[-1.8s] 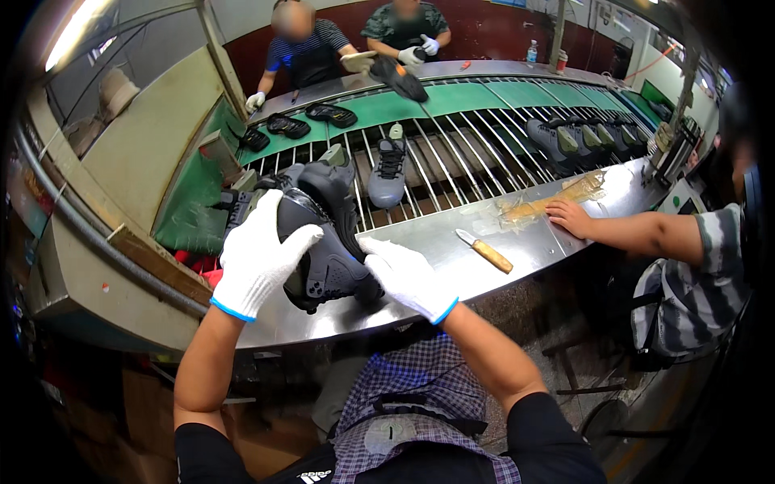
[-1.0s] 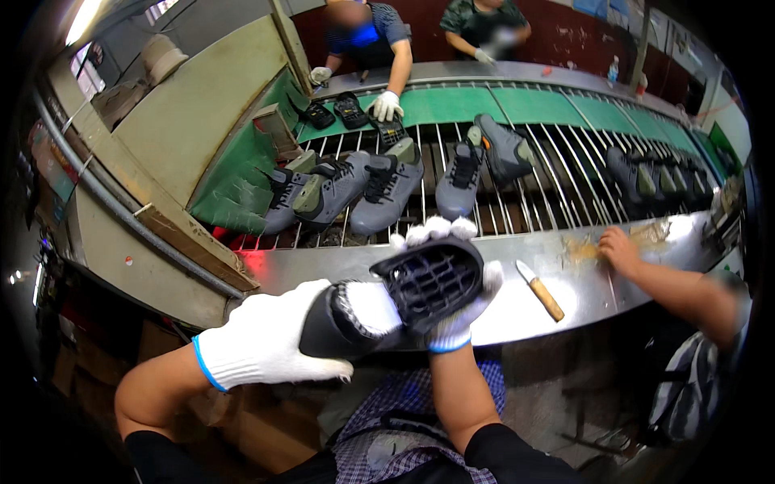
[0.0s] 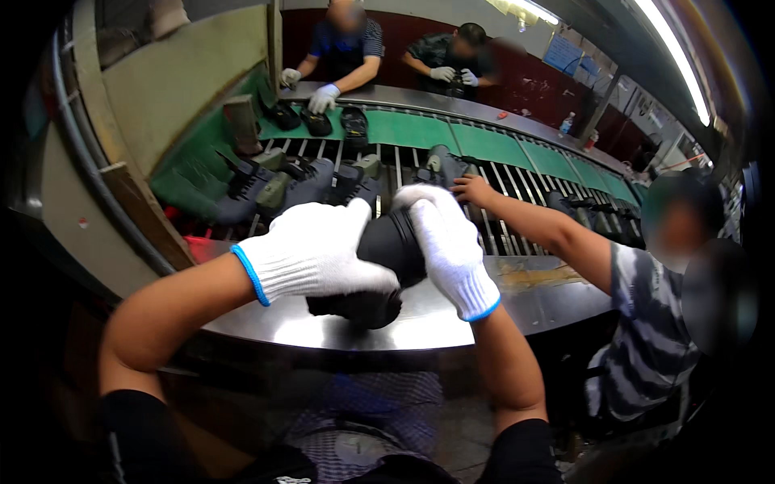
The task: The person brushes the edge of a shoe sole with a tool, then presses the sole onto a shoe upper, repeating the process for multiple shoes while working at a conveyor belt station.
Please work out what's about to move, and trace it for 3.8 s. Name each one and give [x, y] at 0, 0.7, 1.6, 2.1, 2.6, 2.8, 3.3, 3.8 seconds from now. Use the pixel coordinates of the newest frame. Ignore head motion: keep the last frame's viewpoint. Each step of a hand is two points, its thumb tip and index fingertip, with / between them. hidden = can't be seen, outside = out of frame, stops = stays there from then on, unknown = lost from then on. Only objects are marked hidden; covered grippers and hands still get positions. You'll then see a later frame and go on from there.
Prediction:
grey lace-up shoe on a last: [369, 269] [304, 321] [302, 301] [309, 302] [317, 292] [323, 311] [329, 315] [310, 318]
black rubber sole: [397, 242] [297, 292] [312, 271] [342, 264] [302, 256] [320, 277] [332, 277] [324, 284]
wooden-handled knife: [460, 302] [427, 290] [303, 307] [407, 295] [424, 291] [402, 306] [375, 303] [322, 313]
left hand: [386, 290]/[345, 238] [272, 351]/[245, 336] [280, 344]/[257, 288] [331, 294]/[324, 242] [281, 306]/[284, 228] [271, 313]/[264, 269] [330, 305]/[319, 278] [319, 302]/[311, 283]
right hand: [420, 223]/[414, 206] [418, 304]/[419, 290] [307, 325]/[325, 313] [397, 306]/[414, 294] [411, 303]/[418, 294] [393, 315]/[395, 305] [371, 321]/[385, 308] [319, 330]/[336, 323]

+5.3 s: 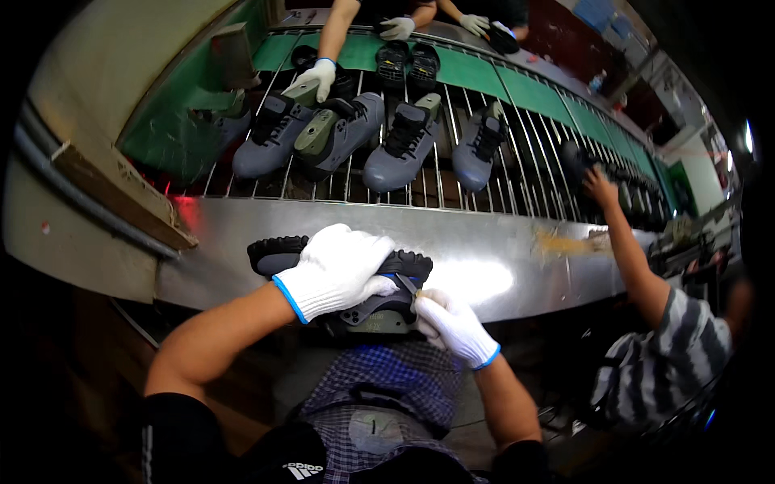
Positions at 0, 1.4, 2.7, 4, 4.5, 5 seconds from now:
grey lace-up shoe on a last: [357, 296] [378, 358] [370, 353] [540, 172] stops
black rubber sole: [345, 254] [375, 279] [364, 271] [529, 187] stops
wooden-handled knife: [414, 292] [479, 273] stops
black rubber sole: [317, 67] [317, 67] [317, 67] [317, 67] [317, 67] [337, 74]
left hand: [387, 292]/[381, 257] [367, 266]/[389, 277] [378, 255]/[388, 266] [314, 229]/[313, 221] [329, 119]/[331, 92] [347, 102]/[335, 91]
right hand: [416, 305]/[414, 319] [408, 364]/[376, 346] [404, 341]/[366, 335] [375, 204]/[374, 204] [374, 187]/[372, 188] [372, 190]/[371, 188]

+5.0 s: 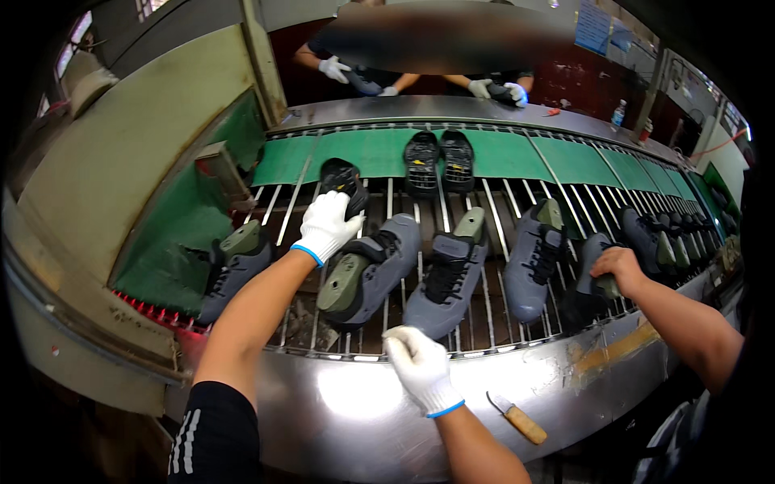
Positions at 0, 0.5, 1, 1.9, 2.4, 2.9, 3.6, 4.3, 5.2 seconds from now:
grey lace-up shoe on a last: [369, 271] [369, 271] [369, 271] [369, 271] [369, 271] [369, 271] [369, 271] [386, 259] outside
black rubber sole: [343, 188] [385, 358] [376, 324] [372, 337] [363, 353] [335, 410] [316, 403] [272, 403] [295, 372]
black rubber sole: hidden hidden [262, 155] [272, 146] [234, 275] [206, 399] [196, 396] stops
left hand: [358, 221]/[344, 209] [337, 412]/[338, 392] [278, 185]/[270, 175] [282, 147]/[269, 154] [233, 353]/[217, 326] [245, 460]/[226, 449] [296, 394]/[291, 380] [274, 417]/[264, 406] [264, 314]/[257, 294]
right hand: [389, 340]/[389, 335] [409, 344]/[404, 320] [374, 386]/[375, 356] [354, 394]/[355, 363] [369, 358]/[367, 329] [364, 410]/[392, 380] [320, 446]/[337, 411] [338, 284]/[408, 270] outside

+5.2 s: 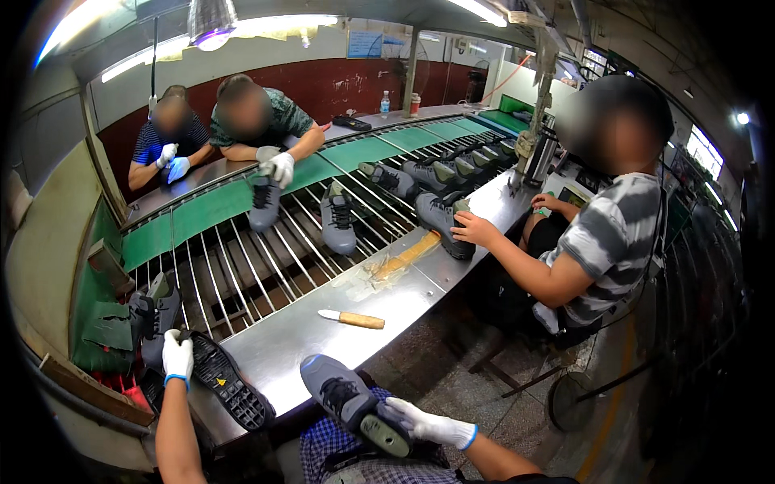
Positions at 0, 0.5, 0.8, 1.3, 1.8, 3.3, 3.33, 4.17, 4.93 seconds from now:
grey lace-up shoe on a last: [351, 403] [357, 414] [355, 415] [355, 416] [382, 434] [371, 454] [371, 453] [355, 437] [319, 440]
black rubber sole: [229, 380] [287, 466] outside [291, 481] [314, 433] [299, 396] [299, 396] [317, 400] [321, 390]
left hand: [187, 342]/[176, 333] [262, 475]/[247, 432] [227, 459]/[257, 458] [227, 438]/[246, 450] [289, 393]/[300, 397] [290, 376]/[308, 359] [291, 376]/[309, 360] [315, 373]/[332, 357] [282, 372]/[286, 367]
right hand: [400, 432]/[384, 402] [373, 400]/[351, 412] [378, 392]/[339, 412] [377, 386]/[340, 408] [403, 412]/[359, 441] [369, 442]/[353, 455] [368, 442]/[353, 455] [373, 433]/[350, 441] [335, 425]/[324, 421]

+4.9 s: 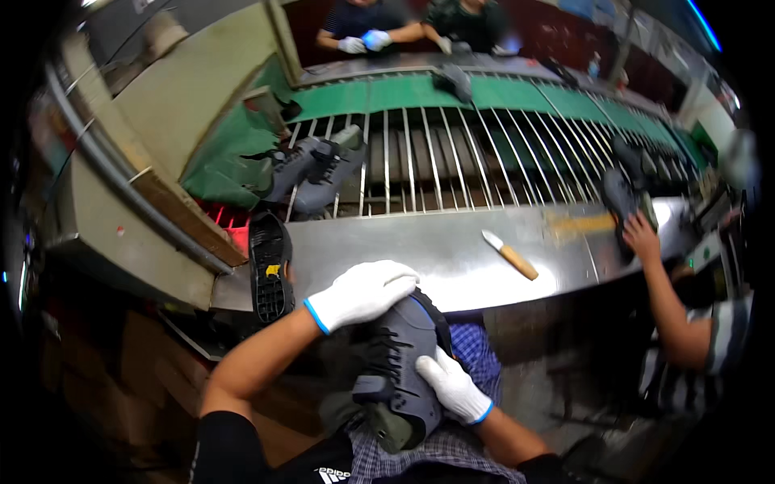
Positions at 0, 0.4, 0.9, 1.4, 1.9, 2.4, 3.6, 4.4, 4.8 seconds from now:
grey lace-up shoe on a last: [398, 369] [392, 385] [394, 381] [386, 379] [404, 336] [350, 272] [348, 248] [336, 275] [397, 246]
black rubber sole: [434, 321] [433, 356] [427, 354] [403, 321] [426, 280] [377, 220] [367, 205] [414, 245] [430, 228]
left hand: [409, 286]/[414, 282] [405, 303]/[403, 310] [400, 299]/[399, 307] [376, 290]/[387, 301] [350, 285]/[371, 279] [327, 253]/[297, 190] [356, 231]/[315, 171] [340, 319]/[316, 244] [417, 295]/[367, 245]
right hand: [423, 362]/[411, 351] [437, 383]/[446, 343] [419, 324]/[411, 320] [421, 385]/[420, 332] [414, 330]/[443, 243] [400, 298]/[411, 261] [409, 253]/[410, 230] [488, 224]/[451, 197] [429, 246]/[415, 203]

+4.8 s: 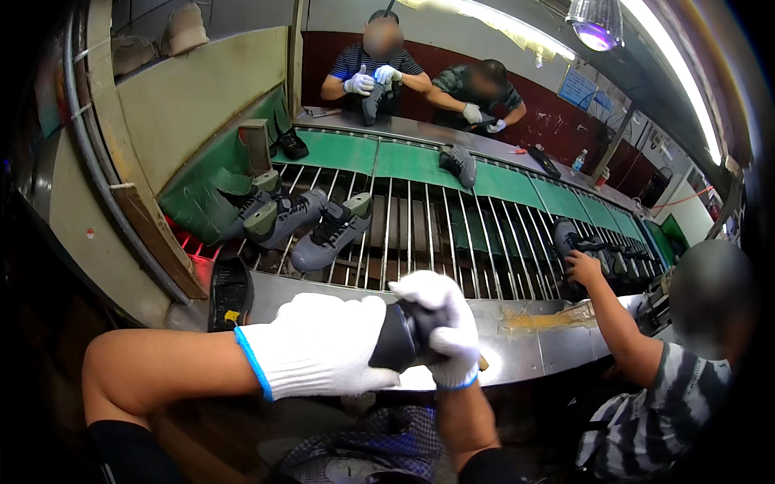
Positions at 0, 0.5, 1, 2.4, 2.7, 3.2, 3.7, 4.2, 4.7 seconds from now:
wooden-handled knife: [482, 362] [474, 354] [469, 350] [391, 366] [394, 357] [427, 337] [401, 337] [382, 359] [320, 353]
grey lace-up shoe on a last: [387, 339] [399, 329] [308, 343] [348, 363] [360, 363] [370, 350] [314, 361] [324, 368] [303, 362]
black rubber sole: [421, 329] [434, 310] [306, 318] [372, 336] [382, 340] [395, 326] [310, 330] [328, 332] [324, 333]
left hand: [399, 385]/[356, 329] [425, 340]/[393, 306] [269, 354]/[237, 332] [375, 373]/[367, 317] [372, 370]/[381, 320] [380, 358]/[396, 299] [279, 357]/[266, 312] [326, 363]/[311, 330] [311, 352]/[309, 333]
right hand: [419, 346]/[411, 301] [440, 285]/[433, 274] [474, 366]/[474, 348] [389, 379]/[403, 370] [400, 366]/[408, 357] [419, 347]/[428, 338] [382, 352]/[387, 345] [371, 373]/[383, 360] [319, 372]/[332, 358]

